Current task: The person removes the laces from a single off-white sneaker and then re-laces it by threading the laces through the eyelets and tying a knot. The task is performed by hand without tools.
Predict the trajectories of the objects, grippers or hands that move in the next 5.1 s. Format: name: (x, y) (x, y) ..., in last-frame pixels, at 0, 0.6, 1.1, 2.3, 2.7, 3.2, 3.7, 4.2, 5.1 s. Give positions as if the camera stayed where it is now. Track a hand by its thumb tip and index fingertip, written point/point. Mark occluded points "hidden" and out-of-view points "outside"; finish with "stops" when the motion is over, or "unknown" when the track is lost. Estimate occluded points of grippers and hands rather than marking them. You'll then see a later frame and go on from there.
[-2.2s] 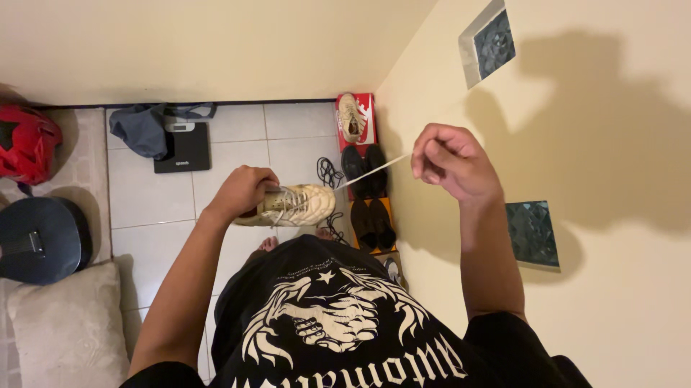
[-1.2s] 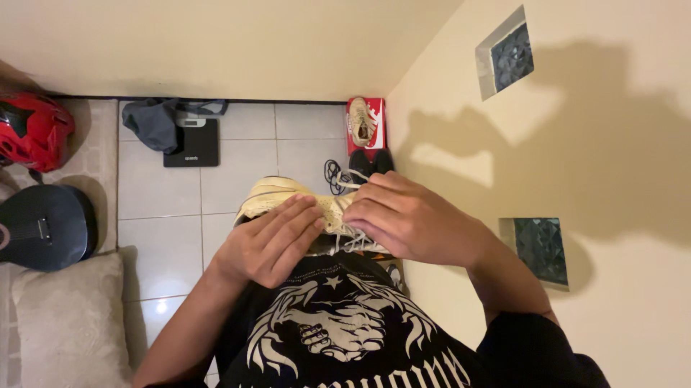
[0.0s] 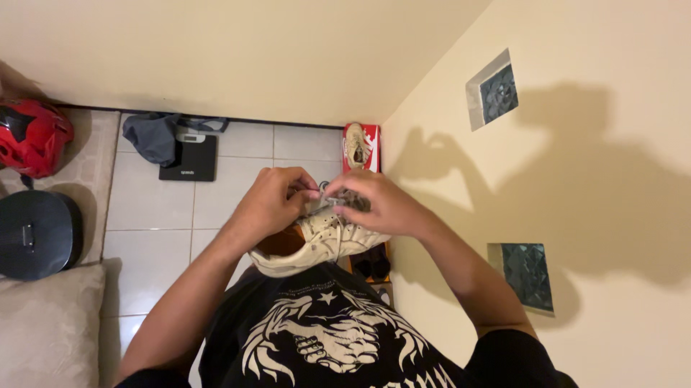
off-white sneaker: (322, 234) (317, 190) (299, 187) (314, 230) (311, 234) (319, 218) (328, 205) (308, 212) (320, 230)
off-white shoelace: (337, 216) (326, 190) (341, 195) (327, 214) (317, 228) (326, 210) (330, 203) (320, 213) (329, 224)
left hand: (314, 193)/(315, 190) (287, 177)/(294, 173) (276, 173)/(277, 171) (297, 201)/(299, 201) (311, 207)/(313, 206) (309, 212)/(290, 222) (317, 206)/(309, 210) (302, 199)/(301, 203) (303, 213)/(301, 212)
right hand: (334, 212)/(328, 198) (366, 209)/(369, 210) (407, 211)/(415, 214) (357, 216)/(358, 209) (322, 245)/(324, 235) (316, 231)/(319, 227) (313, 226)/(320, 224) (332, 205)/(318, 194) (321, 211)/(316, 208)

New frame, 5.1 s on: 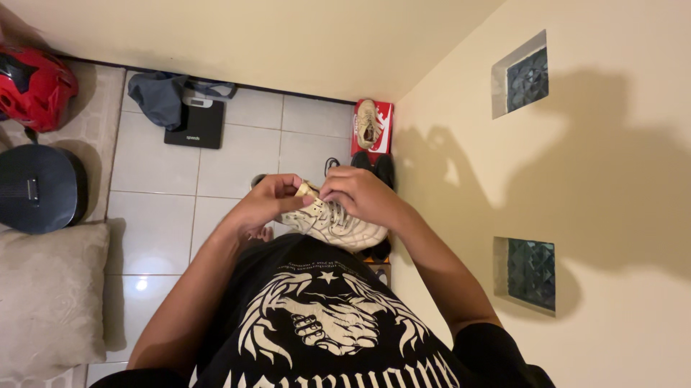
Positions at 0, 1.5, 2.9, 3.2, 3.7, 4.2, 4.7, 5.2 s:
off-white sneaker: (326, 219) (315, 220) (304, 222) (303, 221) (309, 206) (322, 184) (323, 167) (320, 180)
off-white shoelace: (336, 213) (327, 214) (305, 221) (304, 217) (310, 195) (320, 180) (324, 166) (331, 177)
left hand: (310, 200)/(307, 199) (298, 201)/(298, 198) (291, 218)/(288, 187) (294, 219)/(293, 208) (298, 206)/(296, 201) (301, 201)/(298, 196) (307, 202)/(305, 196) (301, 211)/(313, 201)
right hand: (329, 200)/(324, 196) (338, 186)/(341, 186) (303, 215)/(302, 208) (306, 217)/(307, 212) (313, 206)/(316, 201) (314, 204)/(317, 197) (315, 202)/(320, 197) (323, 204)/(322, 190)

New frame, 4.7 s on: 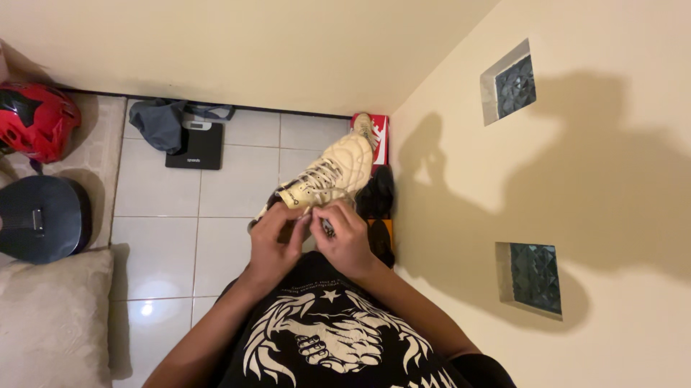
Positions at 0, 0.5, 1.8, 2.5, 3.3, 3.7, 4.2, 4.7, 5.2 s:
off-white sneaker: (320, 181) (318, 194) (302, 202) (303, 199) (327, 181) (330, 215) (339, 225) (325, 213) (332, 197)
off-white shoelace: (321, 180) (329, 191) (329, 192) (320, 193) (328, 179) (348, 216) (349, 230) (335, 222) (348, 210)
left hand: (306, 216)/(304, 211) (300, 225)/(311, 215) (286, 211)/(293, 205) (282, 202)/(290, 198) (306, 203)/(305, 200) (318, 233)/(321, 225) (326, 267)/(337, 242) (329, 217)/(308, 214) (322, 198)/(328, 199)
right hand: (313, 216)/(318, 211) (321, 218)/(320, 204) (363, 159)/(364, 164) (366, 177)/(366, 181) (330, 200)/(335, 196) (354, 195)/(359, 192) (344, 214)/(348, 213) (336, 206)/(339, 203) (352, 196)/(353, 190)

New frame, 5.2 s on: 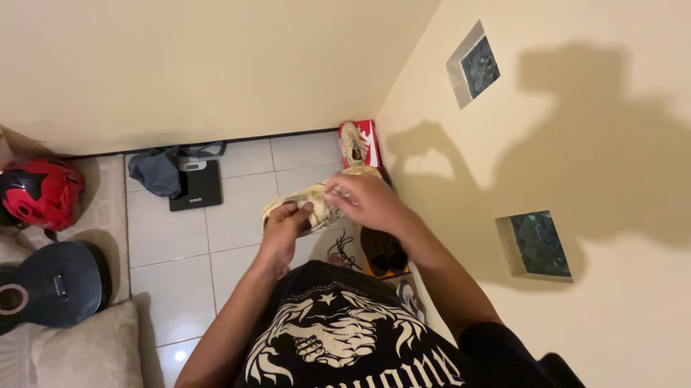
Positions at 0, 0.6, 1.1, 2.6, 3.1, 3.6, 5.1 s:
off-white sneaker: (317, 204) (309, 192) (320, 191) (317, 191) (312, 192) (309, 190) (299, 215)
off-white shoelace: (328, 212) (326, 195) (320, 195) (320, 193) (318, 192) (313, 193) (311, 216)
left hand: (308, 206)/(314, 206) (280, 202)/(285, 199) (289, 202)/(298, 196) (288, 206)/(295, 204) (286, 206)/(292, 202) (285, 206)/(290, 202) (297, 217)/(298, 215)
right hand: (329, 198)/(330, 192) (394, 195)/(384, 185) (328, 216)/(320, 208) (317, 216)/(321, 209) (315, 214)/(318, 207) (311, 211)/(313, 210) (315, 193)/(319, 193)

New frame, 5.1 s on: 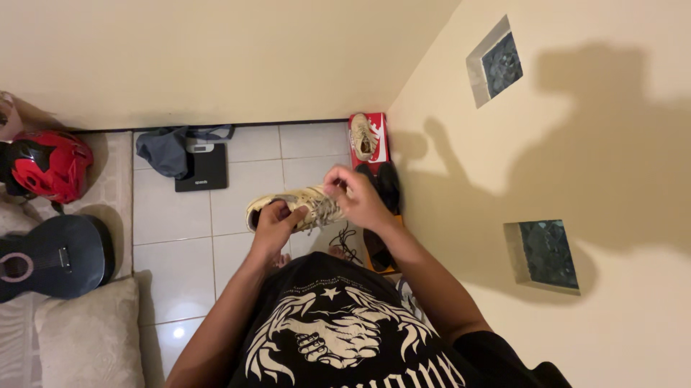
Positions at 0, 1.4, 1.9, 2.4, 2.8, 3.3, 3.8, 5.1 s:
off-white sneaker: (306, 208) (327, 211) (330, 222) (340, 221) (341, 226) (337, 227) (333, 241) (320, 194)
off-white shoelace: (318, 210) (330, 213) (336, 218) (355, 223) (351, 228) (349, 227) (343, 226) (327, 188)
left hand: (303, 210)/(304, 208) (291, 211)/(295, 192) (302, 205)/(306, 201) (306, 216)/(321, 208) (307, 215)/(320, 212) (306, 215)/(318, 210) (312, 207)/(311, 203) (291, 183)/(291, 182)
right hand: (324, 187)/(328, 187) (352, 197)/(364, 200) (371, 183)/(374, 168) (366, 200)/(351, 193) (366, 203)/(345, 199) (352, 208)/(344, 209) (332, 206)/(326, 199) (397, 174)/(406, 172)

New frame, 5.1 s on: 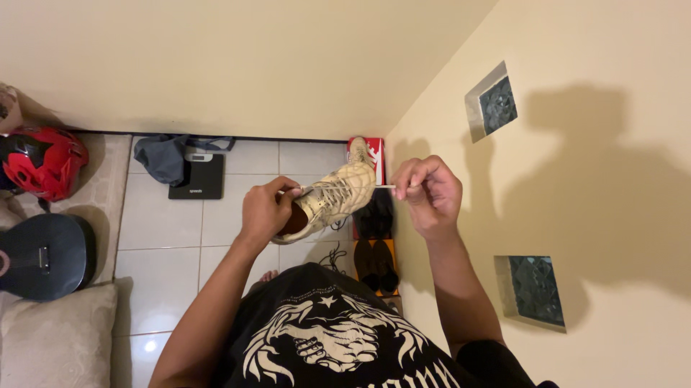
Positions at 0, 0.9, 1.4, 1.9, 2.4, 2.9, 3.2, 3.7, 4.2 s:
off-white sneaker: (324, 203) (322, 251) (332, 236) (325, 216) (327, 193) (316, 187) (326, 195) (330, 201) (324, 208)
off-white shoelace: (339, 194) (333, 247) (340, 229) (328, 207) (333, 188) (330, 183) (350, 195) stops
left hand: (297, 189)/(297, 189) (316, 223)/(316, 219) (332, 244)/(325, 230) (313, 224)/(305, 214) (311, 217)/(305, 214) (302, 225)/(312, 211) (310, 240)/(317, 218) (317, 233)/(326, 223) (295, 221)/(312, 216)
right hand: (407, 186)/(414, 186) (331, 245)/(332, 241) (339, 231)/(339, 229) (339, 217)/(336, 201) (334, 212)/(335, 207) (326, 218)/(330, 214) (335, 229)/(340, 229) (332, 236)/(335, 220) (379, 166)/(383, 173)

